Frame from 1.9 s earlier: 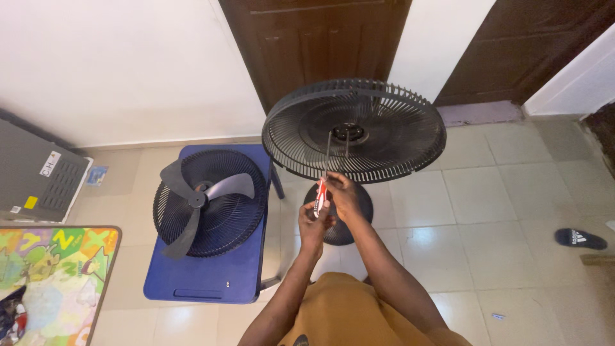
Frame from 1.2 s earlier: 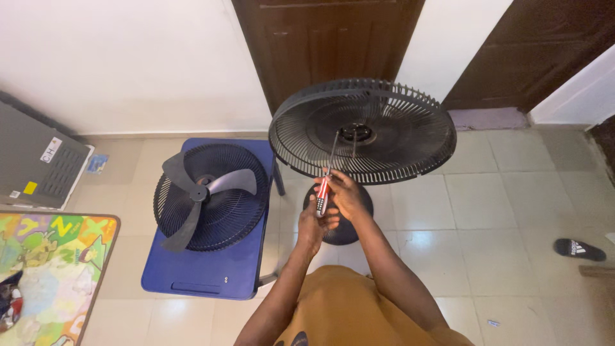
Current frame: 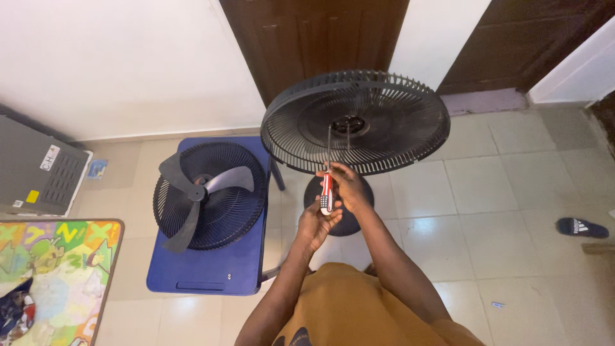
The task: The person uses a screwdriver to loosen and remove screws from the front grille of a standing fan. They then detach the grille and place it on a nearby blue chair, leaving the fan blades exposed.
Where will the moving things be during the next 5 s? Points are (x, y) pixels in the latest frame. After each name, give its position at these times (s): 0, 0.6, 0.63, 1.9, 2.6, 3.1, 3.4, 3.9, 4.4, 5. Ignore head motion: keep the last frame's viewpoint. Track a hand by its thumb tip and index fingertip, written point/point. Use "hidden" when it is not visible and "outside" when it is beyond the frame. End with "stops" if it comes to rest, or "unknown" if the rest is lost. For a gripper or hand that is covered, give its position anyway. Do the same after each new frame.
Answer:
screwdriver with stars-and-stripes handle: (328, 176) (330, 186) (330, 187) (397, 219) (398, 243) (386, 232) (384, 230) (376, 214) (373, 218) (393, 237)
small metal screw: hidden hidden hidden hidden hidden (409, 199) (409, 199) hidden hidden (388, 226)
left hand: (317, 199)/(330, 197) (308, 188)/(318, 186) (305, 185)/(316, 182) (300, 183)/(314, 180) (399, 217)/(400, 212) (381, 226)/(383, 227) (371, 225)/(371, 224) (367, 219)/(367, 220) (364, 221)/(365, 221) (379, 234)/(379, 233)
right hand: (331, 169)/(326, 165) (331, 183)/(330, 173) (330, 184)/(329, 175) (398, 214)/(393, 206) (402, 233)/(398, 230) (383, 235)/(383, 233) (380, 226)/(381, 228) (374, 213)/(374, 216) (371, 216)/(370, 218) (383, 236)/(381, 234)

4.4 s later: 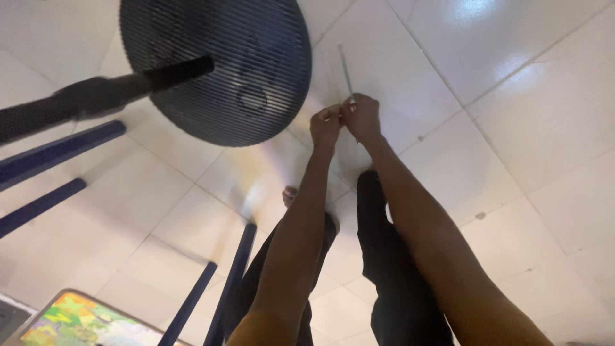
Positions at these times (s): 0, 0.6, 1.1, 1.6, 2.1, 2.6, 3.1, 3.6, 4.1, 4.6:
screwdriver with stars-and-stripes handle: (352, 101) outside outside outside outside outside outside outside outside outside
left hand: (338, 113)/(343, 108) outside outside outside outside outside outside outside outside outside
right hand: (344, 102)/(346, 104) outside outside outside outside outside outside outside outside outside

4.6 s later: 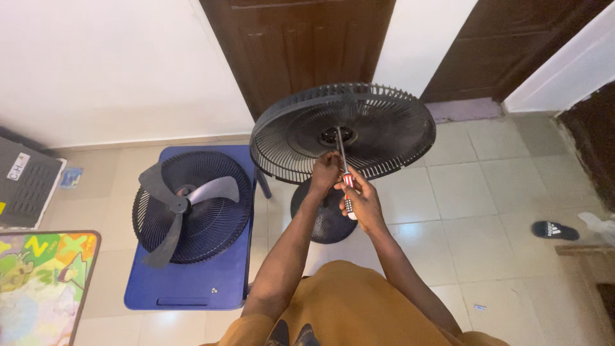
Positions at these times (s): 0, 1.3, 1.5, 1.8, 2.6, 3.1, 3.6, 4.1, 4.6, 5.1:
screwdriver with stars-and-stripes handle: (347, 177) (340, 168) (336, 170) (342, 169) (340, 165) (338, 165) (336, 165) (340, 167) (355, 172) (358, 176)
left hand: (337, 154)/(342, 159) (338, 197)/(349, 201) (333, 194)/(343, 198) (330, 195)/(337, 204) (339, 193)/(348, 201) (332, 191)/(349, 201) (325, 190)/(344, 203) (327, 190)/(347, 203) (349, 196)/(360, 212) (353, 200)/(360, 211)
right hand: (343, 186)/(347, 165) (338, 169)/(341, 161) (340, 173)/(329, 173) (334, 174)/(339, 176) (338, 168)/(340, 167) (340, 169)/(337, 162) (343, 171)/(335, 168) (345, 176)/(342, 161) (352, 179)/(351, 169) (357, 184)/(359, 170)

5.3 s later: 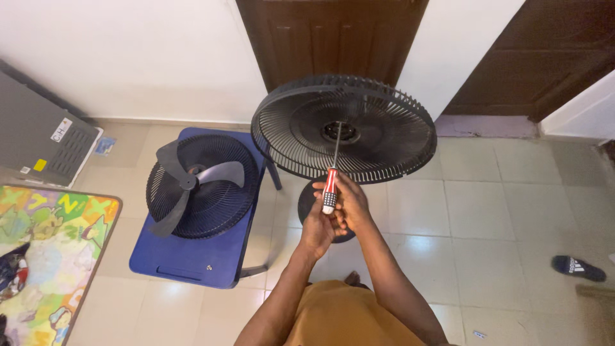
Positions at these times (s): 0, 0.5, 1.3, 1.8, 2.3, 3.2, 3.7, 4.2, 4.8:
screwdriver with stars-and-stripes handle: (332, 173) (327, 168) (317, 164) (320, 165) (318, 164) (319, 171) (320, 178) (326, 193) (325, 219)
black rear fan grille: (343, 130) (343, 130) (343, 130) (343, 130) (343, 130) (343, 130) (332, 139) (334, 152) (326, 145)
left hand: (318, 196)/(338, 208) (317, 194)/(330, 201) (304, 191)/(319, 195) (310, 192)/(319, 199) (309, 190)/(318, 194) (298, 139)/(253, 110) (284, 110)/(286, 93) (288, 116)/(290, 100) (278, 119)/(282, 100)
right hand: (338, 178)/(329, 172) (331, 172)/(328, 163) (322, 171)/(317, 165) (317, 171)/(322, 161) (314, 171)/(321, 159) (316, 173)/(322, 160) (314, 184)/(322, 169) (320, 199)/(328, 184) (324, 229)/(325, 212)

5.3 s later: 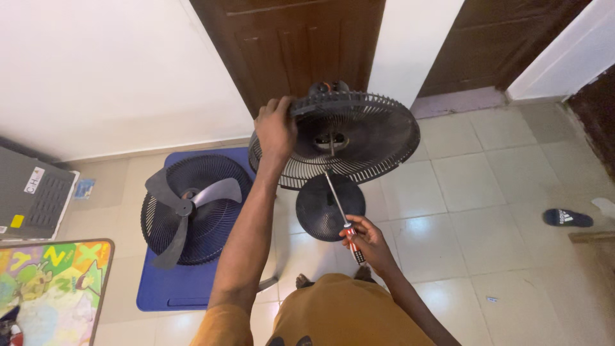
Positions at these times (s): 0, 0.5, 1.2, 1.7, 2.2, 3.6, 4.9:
screwdriver with stars-and-stripes handle: (347, 224) (347, 226) (342, 224) (311, 244) (252, 288) (224, 286) (219, 277)
black rear fan grille: (334, 140) (337, 140) (351, 141) stops
small metal screw: (326, 172) (325, 177) (318, 176) (264, 215) (196, 286) (196, 300) (187, 293)
left hand: (292, 116)/(294, 99) (295, 120)/(292, 98) (293, 166)/(277, 149) (253, 225)/(262, 210) (189, 291)/(199, 281) (198, 303)/(196, 302) (201, 295)/(201, 299)
right hand: (350, 235)/(346, 219) (349, 235)/(345, 220) (346, 233)/(340, 219) (321, 248)/(308, 239) (264, 288)/(247, 285) (221, 293)/(223, 289) (218, 283)/(218, 281)

